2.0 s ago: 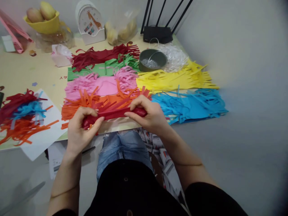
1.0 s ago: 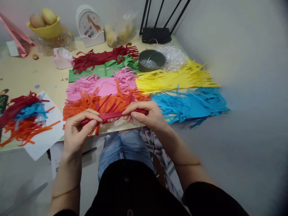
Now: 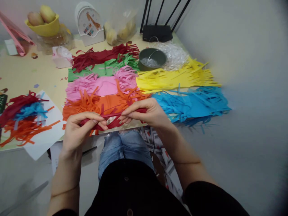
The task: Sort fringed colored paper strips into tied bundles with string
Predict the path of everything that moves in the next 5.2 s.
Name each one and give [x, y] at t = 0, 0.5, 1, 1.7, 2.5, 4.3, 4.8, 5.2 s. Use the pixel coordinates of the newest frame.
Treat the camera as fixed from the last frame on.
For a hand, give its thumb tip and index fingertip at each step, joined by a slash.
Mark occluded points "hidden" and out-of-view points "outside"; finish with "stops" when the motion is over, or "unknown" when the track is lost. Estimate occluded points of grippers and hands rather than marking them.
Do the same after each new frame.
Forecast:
red fringed paper strip: [112, 115] [114, 121] [115, 118] [111, 119] [112, 118] [146, 100] [138, 86] [134, 86]
left hand: [101, 120]/[102, 119] [106, 122]/[109, 118] [110, 122]/[114, 118] [104, 119]/[109, 119] [105, 119]/[108, 118] unknown
right hand: [125, 116]/[121, 116] [129, 122]/[121, 126] [127, 118]/[120, 119] [121, 116]/[115, 118] [120, 120]/[110, 113] [131, 101]/[126, 102] unknown

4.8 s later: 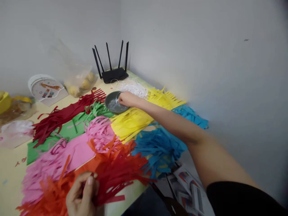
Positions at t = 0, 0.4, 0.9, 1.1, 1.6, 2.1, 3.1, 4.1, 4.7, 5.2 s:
red fringed paper strip: [115, 174] [109, 178] outside outside hidden hidden hidden outside stops
pink fringed paper strip: [77, 150] [77, 150] [77, 150] [77, 150] [77, 150] [77, 150] [77, 150] [77, 150] [81, 153] [42, 148]
left hand: [91, 175]/[92, 178] [92, 170]/[92, 171] [85, 195]/[87, 192] outside outside outside unknown

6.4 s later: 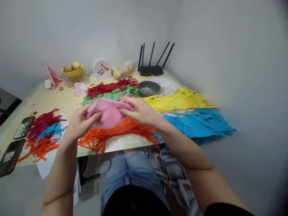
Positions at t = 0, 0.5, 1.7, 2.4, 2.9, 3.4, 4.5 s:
pink fringed paper strip: [108, 112] [111, 115] [113, 114] [115, 117] [116, 116] [115, 120] [117, 123]
left hand: [102, 113]/[101, 112] [98, 119]/[99, 121] [104, 116]/[105, 114] [106, 119]/[100, 121] [107, 120]/[105, 118] [108, 124]/[107, 128] [115, 125]/[117, 123]
right hand: [121, 111]/[120, 110] [127, 111]/[121, 116] [129, 112]/[121, 111] [125, 115]/[122, 111] [127, 117]/[122, 116] [125, 120]/[121, 118] [127, 123]/[119, 126]

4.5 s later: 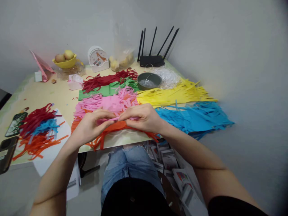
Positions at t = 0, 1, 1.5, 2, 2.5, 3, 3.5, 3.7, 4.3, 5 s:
pink fringed paper strip: [116, 119] [108, 98] [107, 103] [105, 107] [99, 106] [105, 112] [104, 117] [104, 117] [105, 117] [103, 117]
left hand: [113, 122]/[115, 120] [108, 89]/[109, 89] unknown
right hand: [126, 120]/[118, 123] [110, 91]/[106, 89] [144, 79]/[146, 78] [144, 84]/[147, 81] [147, 75]/[146, 75] [110, 104]/[110, 102] [104, 109]/[106, 109] [104, 109]/[106, 109] [103, 109]/[106, 109] [98, 107]/[101, 113]

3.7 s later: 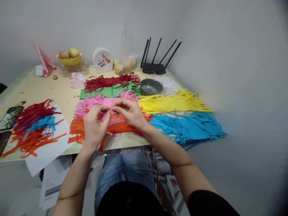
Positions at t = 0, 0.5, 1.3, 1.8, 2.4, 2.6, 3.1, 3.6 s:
pink fringed paper strip: [109, 117] [110, 118] [108, 118] [91, 114] [42, 104] stops
pink fringed paper strip: [109, 102] [109, 102] [109, 102] [109, 102] [109, 102] [109, 102] [115, 104] [115, 103]
left hand: [109, 111]/[110, 111] [111, 113]/[109, 112] [106, 111]/[102, 109] [82, 104]/[82, 99] [70, 103]/[71, 102] [105, 108]/[108, 107] [114, 112]/[114, 108] [114, 111]/[113, 108]
right hand: [111, 109]/[112, 109] [111, 109]/[112, 110] [106, 106]/[107, 113] [102, 99]/[101, 100] [120, 112]/[117, 110] [122, 111]/[119, 109] [122, 108]/[120, 107] [122, 108]/[120, 108]

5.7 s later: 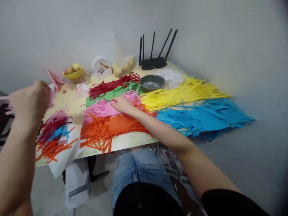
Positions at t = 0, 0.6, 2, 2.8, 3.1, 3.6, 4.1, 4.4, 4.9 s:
pink fringed paper strip: [45, 97] [107, 108] [117, 110] [116, 113] stops
left hand: [42, 89]/[45, 89] [105, 109]/[101, 104] [109, 114]/[104, 105] [104, 116]/[102, 116] [109, 116]/[104, 122] [109, 116]/[103, 116] [106, 119]/[108, 120] [105, 121]/[108, 123] [110, 117]/[109, 117]
right hand: [110, 103]/[110, 102] [114, 98]/[112, 102] [131, 108]/[121, 98] [133, 109]/[127, 111] [128, 112]/[129, 116] [128, 111]/[128, 109] [131, 110]/[127, 112] [132, 111]/[127, 117] [127, 111]/[127, 111]

